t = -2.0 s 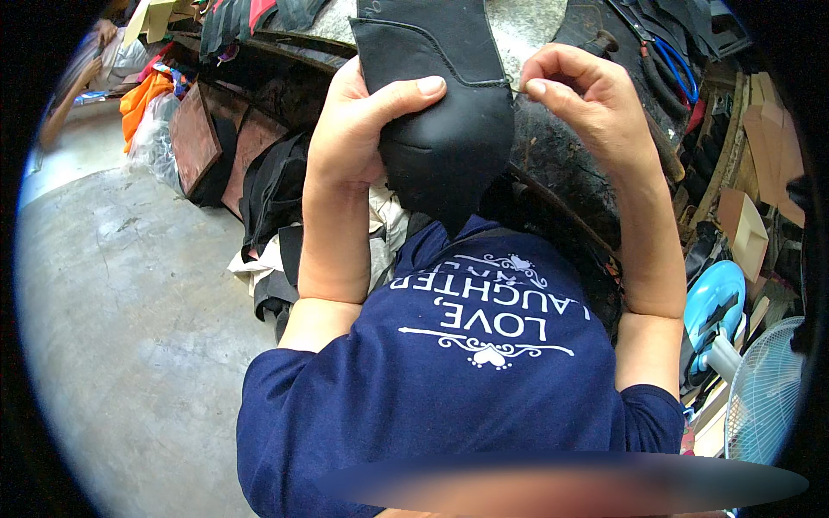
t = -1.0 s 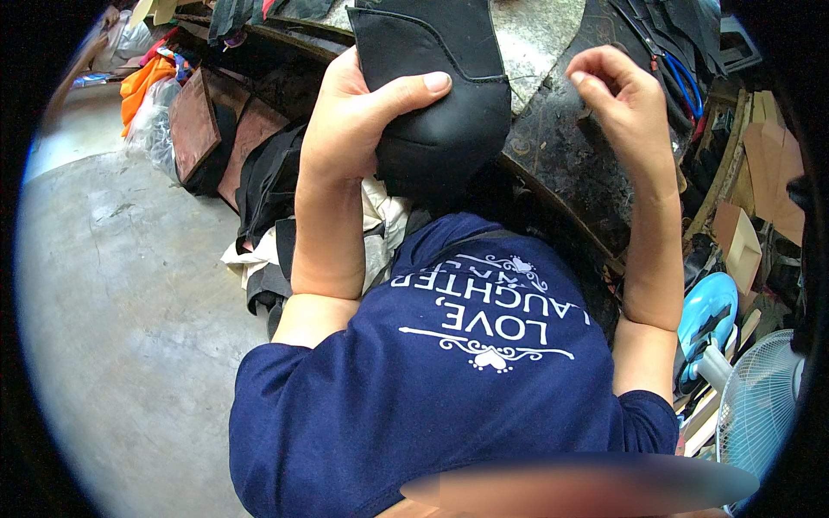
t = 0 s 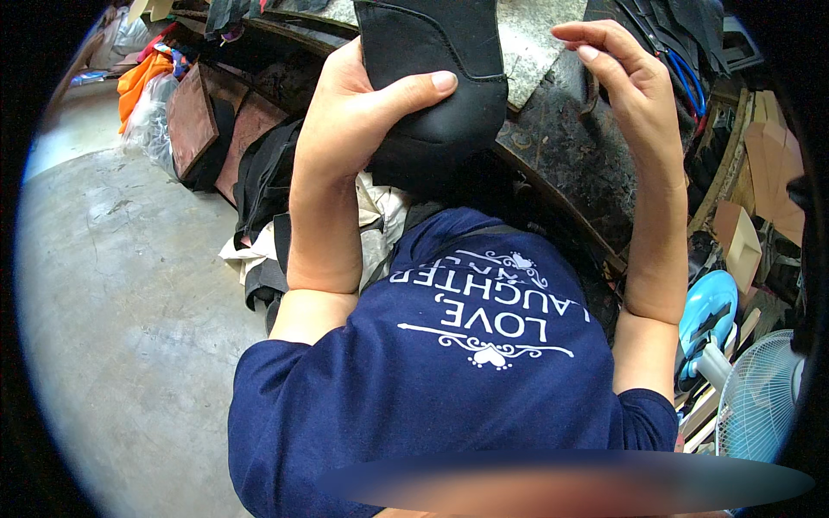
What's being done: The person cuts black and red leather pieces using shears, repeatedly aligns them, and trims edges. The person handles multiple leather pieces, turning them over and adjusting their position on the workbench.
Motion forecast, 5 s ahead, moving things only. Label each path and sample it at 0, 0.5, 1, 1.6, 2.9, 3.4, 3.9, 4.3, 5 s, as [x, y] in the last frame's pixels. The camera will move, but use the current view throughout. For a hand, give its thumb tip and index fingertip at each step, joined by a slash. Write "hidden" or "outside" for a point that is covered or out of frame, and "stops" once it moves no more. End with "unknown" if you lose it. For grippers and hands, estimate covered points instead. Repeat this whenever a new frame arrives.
black stitched leather shoe upper: [437, 97] [453, 92] [489, 78] [432, 51] [439, 45] [463, 46] [485, 30] [440, 9] outside
left hand: [451, 80]/[445, 51] [448, 68]/[450, 43] [463, 41]/[463, 13] [373, 9]/outside [462, 72]/[447, 38] [463, 76]/[450, 33] [474, 58]/[463, 14] [438, 31]/outside [409, 27]/outside
right hand: [579, 48]/[556, 39] [531, 67]/[512, 74] [523, 72]/[466, 68] [619, 34]/[556, 26] [587, 39]/[579, 20] [538, 49]/[508, 49] [508, 85]/[467, 74] [605, 37]/outside unknown

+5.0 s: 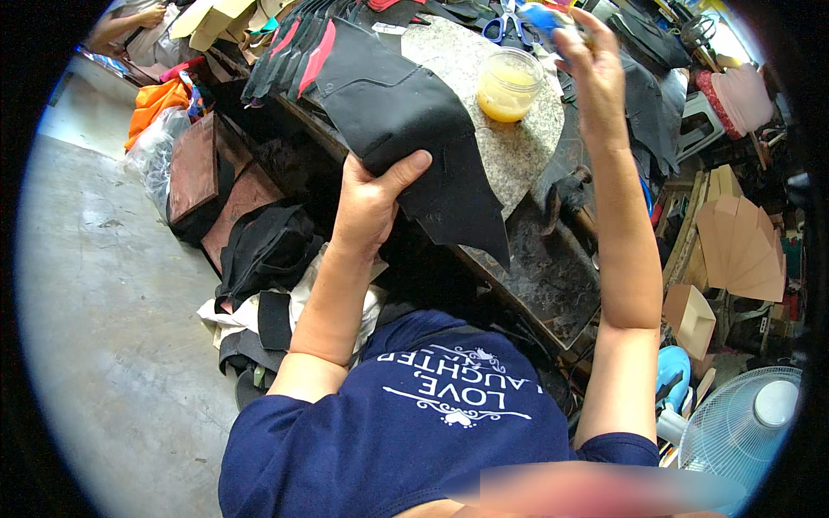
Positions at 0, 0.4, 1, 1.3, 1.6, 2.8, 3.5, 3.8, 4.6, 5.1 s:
black stitched leather shoe upper: [414, 127] [415, 129] [408, 125] [428, 130] [444, 138] [452, 139] [449, 132] [462, 142] [630, 97] [641, 105]
blue jar lid with brush: [544, 23] [549, 86] stops
left hand: [425, 160]/[411, 125] [425, 159]/[412, 126] [413, 153]/[398, 119] [436, 161]/[423, 128] [444, 169]/[437, 136] [444, 168]/[438, 133] [458, 163]/[446, 131] [485, 190]/[480, 156] [505, 180]/[503, 137] [524, 109]/[494, 50]
right hand: [553, 46]/[568, 19] [577, 78]/[580, 44] [540, 63]/[539, 51] [534, 130]/[526, 116] [510, 156]/[504, 147] [497, 189]/[477, 168] [552, 160]/[484, 173] [549, 142]/[498, 149] [640, 52]/[668, 53] [536, 106]/[552, 56]

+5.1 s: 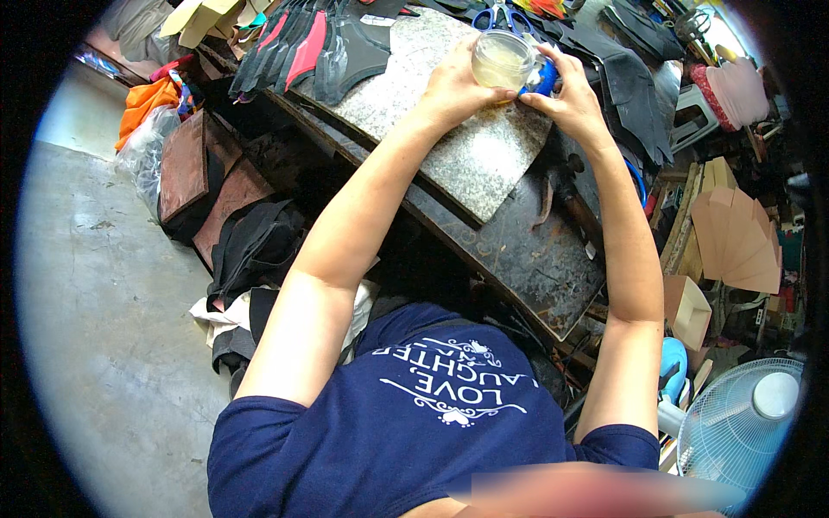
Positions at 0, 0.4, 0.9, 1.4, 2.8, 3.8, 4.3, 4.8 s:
black leather shoe upper with red lining: [352, 49] [352, 49] [352, 49] [352, 49] [391, 95] [478, 209] [469, 236] [436, 230]
clear jar of yellow glue: [500, 63] [495, 73] [499, 74] [500, 77] stops
blue jar lid with brush: [541, 76] [507, 43] [503, 45] [500, 48] [514, 35] hidden hidden hidden
shears with blue and black handles: [632, 175] [632, 175] [632, 175] [632, 175] [632, 175] [632, 175] [612, 165] [623, 167]
left hand: [514, 98]/[484, 39] [515, 103]/[449, 21] [518, 104]/[484, 31] [517, 107]/[481, 31] [366, 52]/[371, 43] [434, 121]/[463, 123] [479, 193]/[472, 155] [447, 185]/[447, 141]
right hand: [527, 96]/[543, 45] [494, 62]/[514, 15] [501, 70]/[514, 25] [510, 40]/[508, 25] [424, 137]/[423, 105] [535, 284]/[514, 243] [634, 200]/[634, 168] [627, 209]/[625, 178]

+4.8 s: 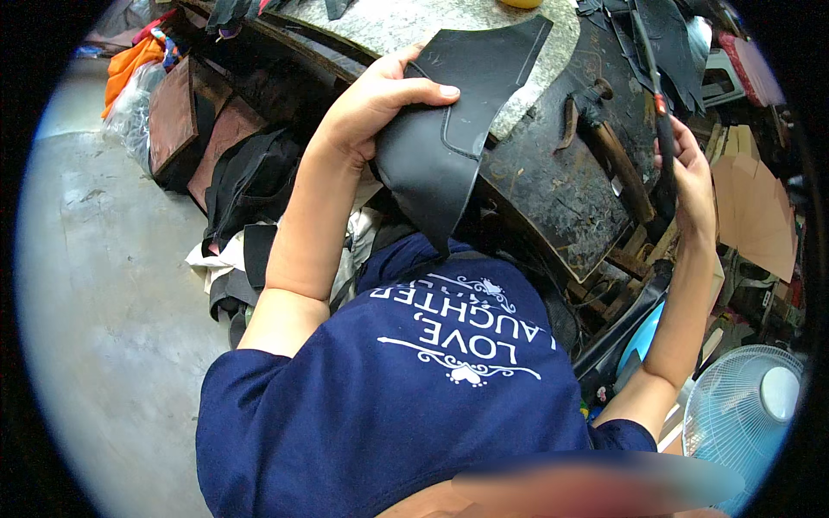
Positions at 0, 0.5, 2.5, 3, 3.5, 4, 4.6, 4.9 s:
black leather shoe upper with red lining: [440, 142] [423, 139] [514, 71] [463, 23] [457, 21] [463, 27] [504, 60] [538, 119]
shears with blue and black handles: [658, 101] [582, 191] [619, 109] [578, 173] [578, 179] [590, 180] [633, 130] [626, 111]
left hand: [455, 95]/[454, 51] [434, 90]/[438, 49] [459, 25]/[491, 19] [473, 84]/[484, 75] [435, 73]/[443, 90] [430, 77]/[434, 99] [504, 140]/[516, 110] [523, 221]/[543, 164]
right hand: [658, 148]/[656, 116] [605, 235]/[576, 194] [566, 145]/[583, 112] [593, 210]/[564, 176] [605, 219]/[573, 187] [598, 223]/[587, 170] [668, 165]/[596, 130] [575, 148]/[589, 112]

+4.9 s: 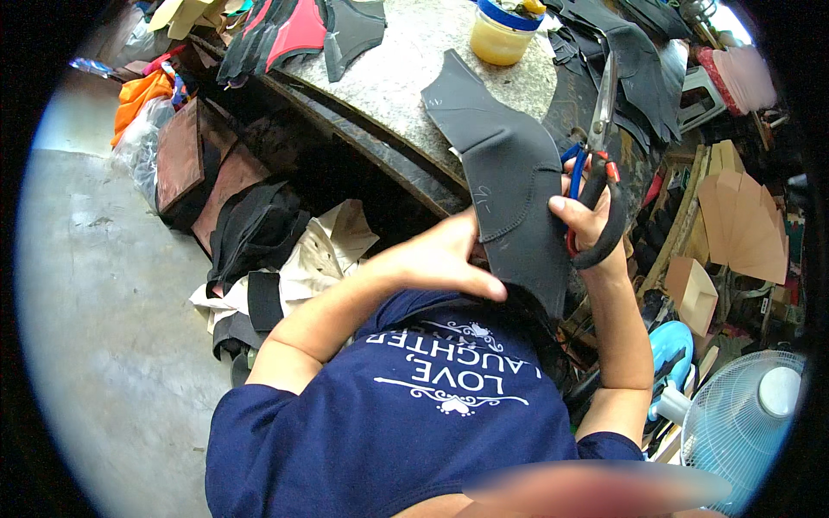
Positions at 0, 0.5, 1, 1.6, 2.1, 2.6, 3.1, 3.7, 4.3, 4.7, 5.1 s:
black leather shoe upper with red lining: [516, 175] [446, 229] [438, 256] [465, 196] [516, 141] [455, 71] [468, 74] [462, 72] [436, 121] [496, 143] [489, 154]
shears with blue and black handles: [596, 158] [555, 198] [548, 208] [552, 200] [585, 160] [564, 226] [576, 229] [574, 226] [614, 139] [611, 155] [611, 155]
left hand: [504, 270]/[523, 216] [459, 159]/[472, 125] [467, 192]/[490, 146] [436, 93]/[444, 63] [523, 214]/[535, 189] [503, 110]/[517, 105] [518, 106]/[534, 109] [523, 118]/[535, 117] [437, 184]/[431, 151] [453, 207]/[455, 173] [401, 87]/[385, 48]
right hand: [551, 199]/[565, 162] [551, 227]/[544, 200] [549, 237]/[542, 207] [552, 231]/[536, 201] [546, 195]/[563, 160] [583, 259]/[546, 223] [588, 261]/[553, 229] [570, 245]/[554, 231] [621, 163]/[639, 143] [546, 121]/[509, 72] [518, 139]/[496, 119]

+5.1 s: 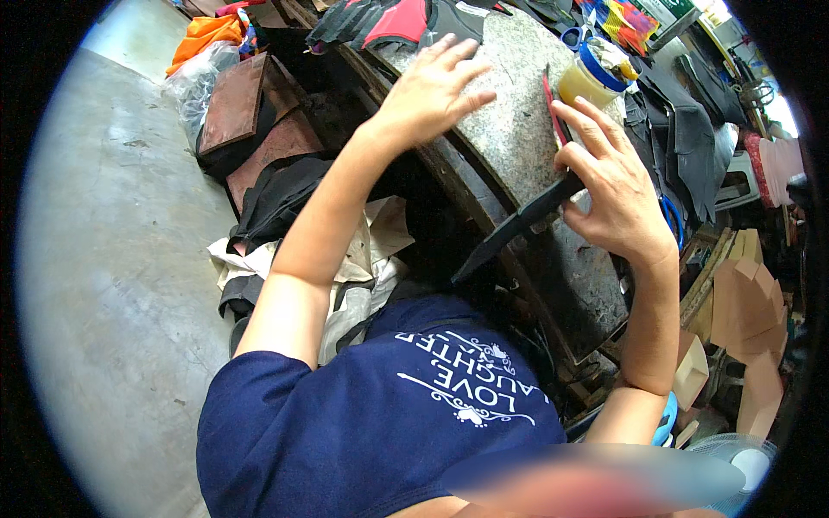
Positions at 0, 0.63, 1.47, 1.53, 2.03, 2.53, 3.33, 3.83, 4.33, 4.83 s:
black leather shoe upper with red lining: [557, 194] [682, 157] [614, 199] [617, 197] [632, 196] [631, 198] [630, 198] [630, 197] [634, 198] [645, 187]
left hand: [490, 107]/[482, 65] [486, 130]/[474, 88] [547, 193]/[546, 184] [541, 185]/[539, 181] [533, 179]/[536, 154] [532, 185]/[537, 165] [530, 186]/[529, 179] [527, 189]/[522, 184] [538, 189]/[540, 172] [573, 247]/[599, 236]
right hand: [585, 188]/[573, 165] [719, 191]/[710, 174] [604, 216]/[620, 180] [612, 211]/[625, 178] [605, 204]/[590, 201] [606, 209]/[591, 201] [600, 208]/[589, 201] [594, 210]/[589, 197] [597, 207]/[589, 198] [639, 198]/[619, 179]

